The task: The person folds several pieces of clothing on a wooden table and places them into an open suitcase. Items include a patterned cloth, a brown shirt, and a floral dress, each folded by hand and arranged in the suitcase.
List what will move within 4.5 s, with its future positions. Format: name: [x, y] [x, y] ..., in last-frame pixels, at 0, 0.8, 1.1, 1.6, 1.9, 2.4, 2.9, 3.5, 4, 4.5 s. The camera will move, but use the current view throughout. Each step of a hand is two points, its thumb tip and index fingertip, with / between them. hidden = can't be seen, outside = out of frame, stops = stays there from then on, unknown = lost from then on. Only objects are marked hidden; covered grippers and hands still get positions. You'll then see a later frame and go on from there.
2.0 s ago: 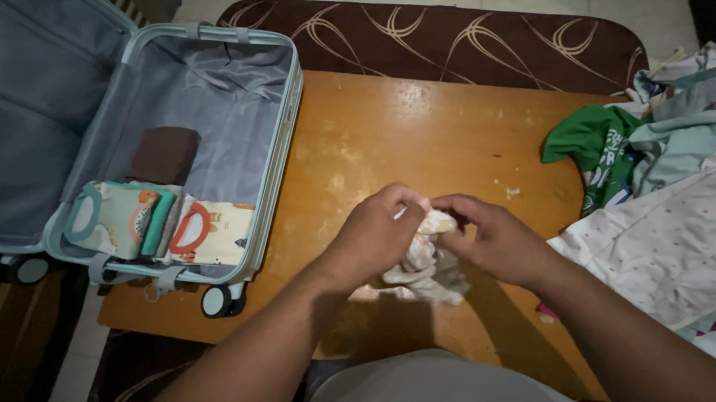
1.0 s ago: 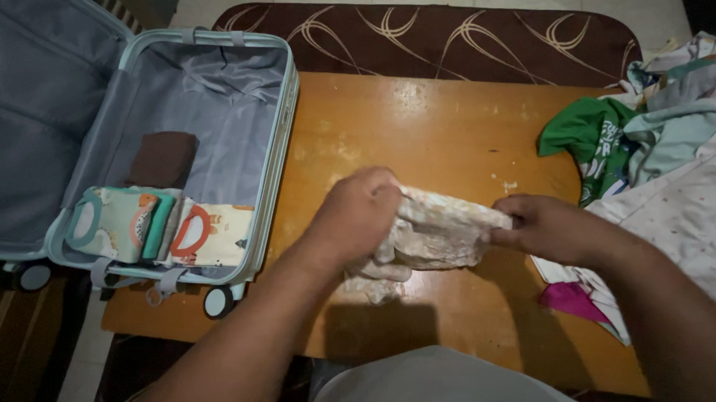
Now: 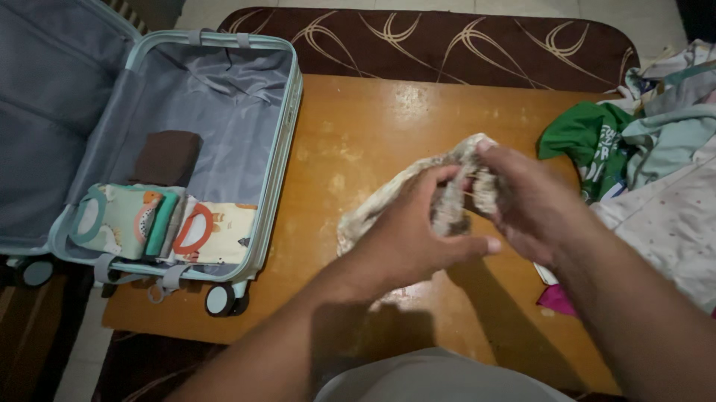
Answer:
beige floral dress: [431, 184] [455, 178] [474, 178] [433, 237] [452, 244] [471, 211] [469, 187] [426, 85] [420, 166] [422, 182]
left hand: [484, 239]/[454, 175] [418, 179]/[406, 164] [393, 188]/[385, 175] [474, 189]/[462, 194] [461, 236]/[451, 207] [409, 182]/[408, 190] [328, 205]/[326, 209] [287, 30]/[289, 12] [330, 240]/[331, 230] [320, 268]/[324, 253]
right hand: [481, 146]/[465, 156] [545, 131]/[537, 122] [593, 119]/[578, 112] [471, 223]/[469, 148] [480, 196]/[466, 188] [559, 158]/[543, 167] [609, 139]/[604, 160] [666, 52]/[651, 63] [557, 249]/[551, 229] [543, 267]/[540, 243]

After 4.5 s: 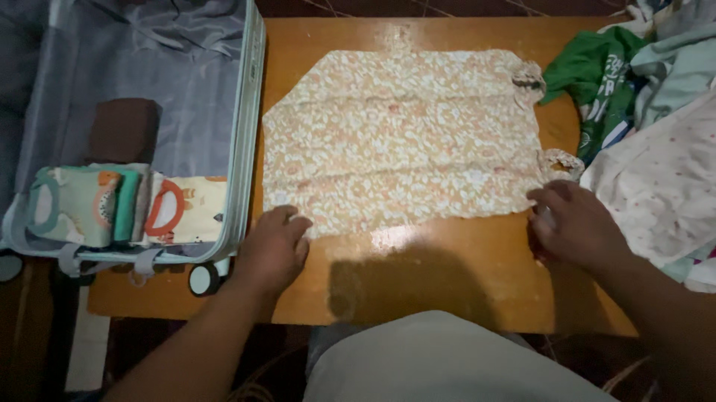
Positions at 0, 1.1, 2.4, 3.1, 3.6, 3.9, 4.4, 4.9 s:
beige floral dress: [405, 140] [411, 172] [412, 151] [410, 148] [410, 170] stops
left hand: [304, 241]/[307, 225] [282, 262]/[279, 249] [275, 192]/[270, 186] [266, 184]/[258, 179] [287, 210]/[267, 210] [282, 202]/[269, 200] [272, 199]/[263, 202] [267, 193]/[252, 188]
right hand: [536, 219]/[533, 193] [559, 254]/[551, 232] [558, 213]/[573, 182] [558, 176]/[562, 182] [535, 206]/[565, 198] [540, 194]/[544, 198] [535, 194]/[555, 178] [543, 182]/[557, 173]

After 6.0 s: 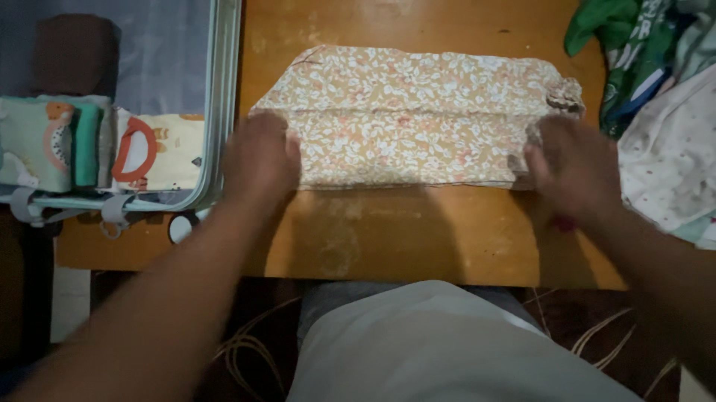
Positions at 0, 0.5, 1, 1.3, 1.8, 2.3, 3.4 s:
beige floral dress: [412, 118] [416, 111] [408, 105] [408, 100] [410, 112] [416, 137] [416, 141]
left hand: [292, 141]/[282, 132] [294, 71]/[299, 49] [301, 48]/[292, 42] [288, 32]/[281, 19] [259, 66]/[260, 56] [256, 126]/[246, 118] [299, 143]/[275, 110]
right hand: [532, 153]/[544, 131] [541, 83]/[553, 63] [548, 80]/[570, 61] [570, 79]/[584, 63] [581, 105]/[590, 91] [566, 160]/[573, 146] [498, 161]/[525, 115]

